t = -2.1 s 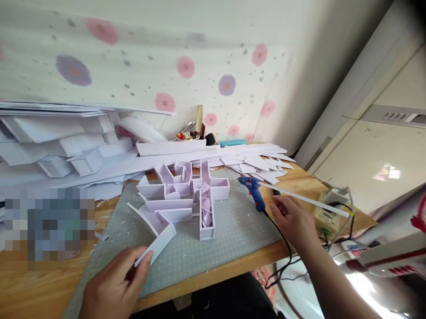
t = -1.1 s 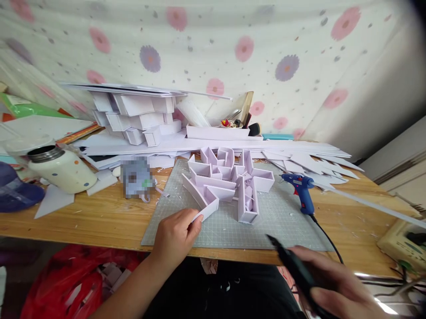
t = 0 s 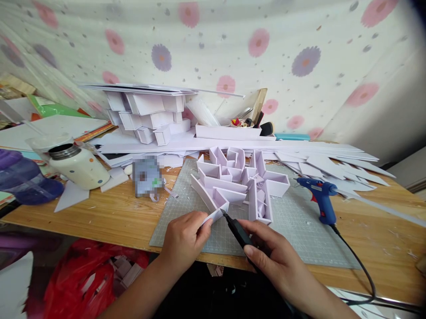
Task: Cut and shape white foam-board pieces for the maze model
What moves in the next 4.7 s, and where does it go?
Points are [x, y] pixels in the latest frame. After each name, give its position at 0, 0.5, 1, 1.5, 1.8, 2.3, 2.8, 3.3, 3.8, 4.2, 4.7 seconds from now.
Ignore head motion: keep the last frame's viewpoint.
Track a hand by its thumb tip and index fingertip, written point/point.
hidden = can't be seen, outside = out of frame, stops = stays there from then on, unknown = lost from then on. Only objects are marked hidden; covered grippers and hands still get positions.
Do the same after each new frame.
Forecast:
black utility knife: [248, 246] [246, 247] [244, 258] [262, 278] [317, 248] [274, 266] [293, 222] [309, 239] stops
larger white foam-board piece: [214, 214] [215, 215] [212, 225] [208, 229] [205, 232] [222, 238] [227, 244] [247, 273] [223, 251] [189, 221] [195, 224]
narrow white foam-board piece: hidden hidden hidden hidden hidden hidden hidden hidden [278, 244] [266, 248] [244, 267]
left hand: [208, 219]/[206, 229] [208, 219]/[207, 230] [200, 228]/[201, 240] unknown
right hand: [244, 245]/[233, 224] [242, 248]/[232, 224] [245, 266]/[233, 237] [262, 282]/[246, 252] [315, 251]/[302, 224] [274, 269]/[264, 231] [297, 227]/[289, 211] [259, 241]/[253, 257] [278, 230]/[268, 244] [271, 229]/[256, 233] [248, 262]/[247, 261]

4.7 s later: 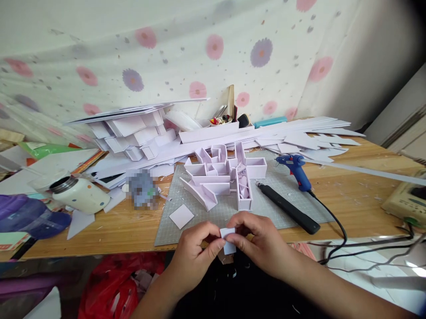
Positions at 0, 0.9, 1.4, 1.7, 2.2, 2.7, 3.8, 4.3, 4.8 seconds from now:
larger white foam-board piece: [182, 216] hidden hidden hidden hidden hidden [181, 224] [179, 217] [201, 238]
narrow white foam-board piece: [228, 240] [212, 197] [211, 199] [210, 199] [211, 201] [205, 197] [183, 218] [182, 212] [208, 227]
left hand: [223, 238]/[223, 243] [208, 194]/[206, 199] [207, 197]/[206, 201] [208, 198]/[206, 201] [208, 198]/[207, 202] [199, 192]/[200, 198] [174, 214]/[173, 224] [186, 219]/[180, 207] [206, 239]/[201, 222]
right hand: [229, 235]/[229, 235] [255, 230]/[245, 223] [253, 231]/[244, 226] [258, 230]/[249, 226] [296, 215]/[293, 206] [310, 185]/[313, 180] [240, 248]/[235, 252] [240, 241]/[236, 247] [228, 241]/[219, 220]

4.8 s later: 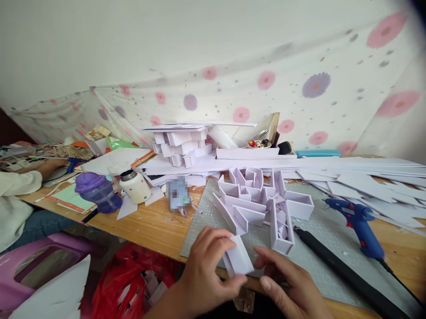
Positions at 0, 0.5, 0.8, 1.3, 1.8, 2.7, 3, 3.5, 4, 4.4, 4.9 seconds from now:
black utility knife: [343, 272] [343, 272] [343, 272] [343, 272] [343, 272] [343, 272] [343, 272] [343, 272] [326, 252] [325, 308] [240, 270]
larger white foam-board piece: [232, 263] [247, 263] [252, 265] [255, 271] [260, 276] [266, 283] [263, 275] [268, 291] [216, 235] stops
narrow white foam-board piece: [240, 254] [256, 254] [259, 255] [261, 257] [266, 263] [266, 263] [261, 258] [264, 264] [216, 230] stops
left hand: [235, 266]/[235, 246] [251, 268]/[248, 244] [242, 246]/[246, 244] [247, 252]/[249, 245] [249, 257]/[250, 247] [252, 258]/[249, 238] [255, 255]/[254, 256] [267, 270]/[258, 267] [214, 235]/[213, 236] stops
right hand: [264, 281]/[255, 252] [261, 259]/[253, 238] [268, 262]/[255, 240] [266, 281]/[266, 250] [274, 287]/[271, 257] [279, 263]/[267, 261] [272, 260]/[262, 244] [264, 266]/[253, 258] [323, 253]/[317, 234] [310, 288]/[294, 250] [236, 267]/[230, 249]

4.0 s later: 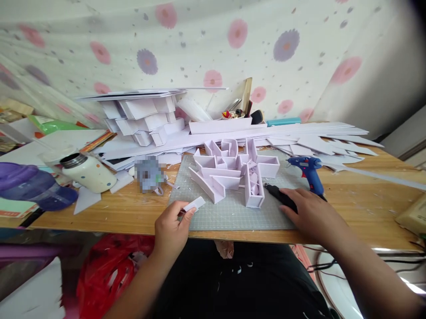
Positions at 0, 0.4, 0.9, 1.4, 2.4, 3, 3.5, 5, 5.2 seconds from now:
black utility knife: [286, 200] [284, 238] [218, 230] [218, 229] [218, 234] [257, 214] [258, 219] [239, 210] [246, 205]
larger white foam-board piece: [194, 206] [195, 207] [194, 206] [194, 205] [190, 209] [221, 223] [245, 241] [225, 230] [229, 220]
narrow white foam-board piece: [193, 202] [194, 204] [192, 205] [192, 205] [186, 209] [211, 225] [232, 242] [214, 232] [193, 211]
left hand: [192, 207]/[191, 209] [192, 209]/[192, 210] [192, 208]/[192, 210] [193, 208]/[192, 210] [183, 209]/[183, 209] [210, 215]/[207, 220] [236, 229]/[231, 232] [216, 221]/[221, 216] [196, 205]/[197, 197]
right hand: [284, 201]/[280, 189] [275, 228]/[263, 203] [214, 229]/[208, 216] [214, 227]/[208, 215] [218, 238]/[208, 222] [241, 230]/[234, 202] [246, 231]/[241, 225] [224, 219]/[226, 215] [227, 214]/[229, 209]

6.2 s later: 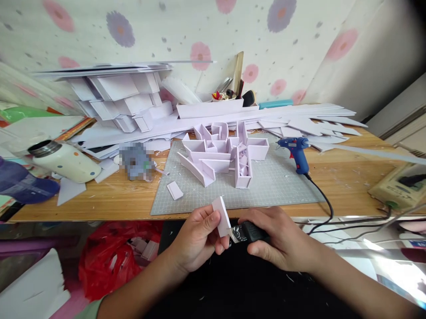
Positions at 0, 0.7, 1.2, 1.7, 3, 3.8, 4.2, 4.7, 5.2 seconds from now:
black utility knife: [252, 233] [246, 241] [247, 234] [251, 218] [249, 241] [249, 234] [249, 236] [244, 227] [248, 244]
larger white foam-board piece: [222, 216] [221, 230] [222, 240] [228, 260] [222, 227] [230, 237] [229, 248] [231, 277] [226, 242]
left hand: [220, 211]/[223, 228] [220, 225]/[223, 240] [220, 232]/[227, 246] [228, 244]/[228, 264] [230, 256]/[223, 218] [238, 275]/[228, 224] [239, 294]/[227, 236] outside/[225, 251] [238, 274]/[221, 235]
right hand: [248, 252]/[241, 234] [244, 260]/[240, 242] [242, 251]/[240, 234] [244, 232]/[247, 220] [242, 247]/[245, 245] [252, 232]/[244, 232] [250, 236]/[245, 236] [246, 233]/[244, 235] [247, 244]/[246, 248]

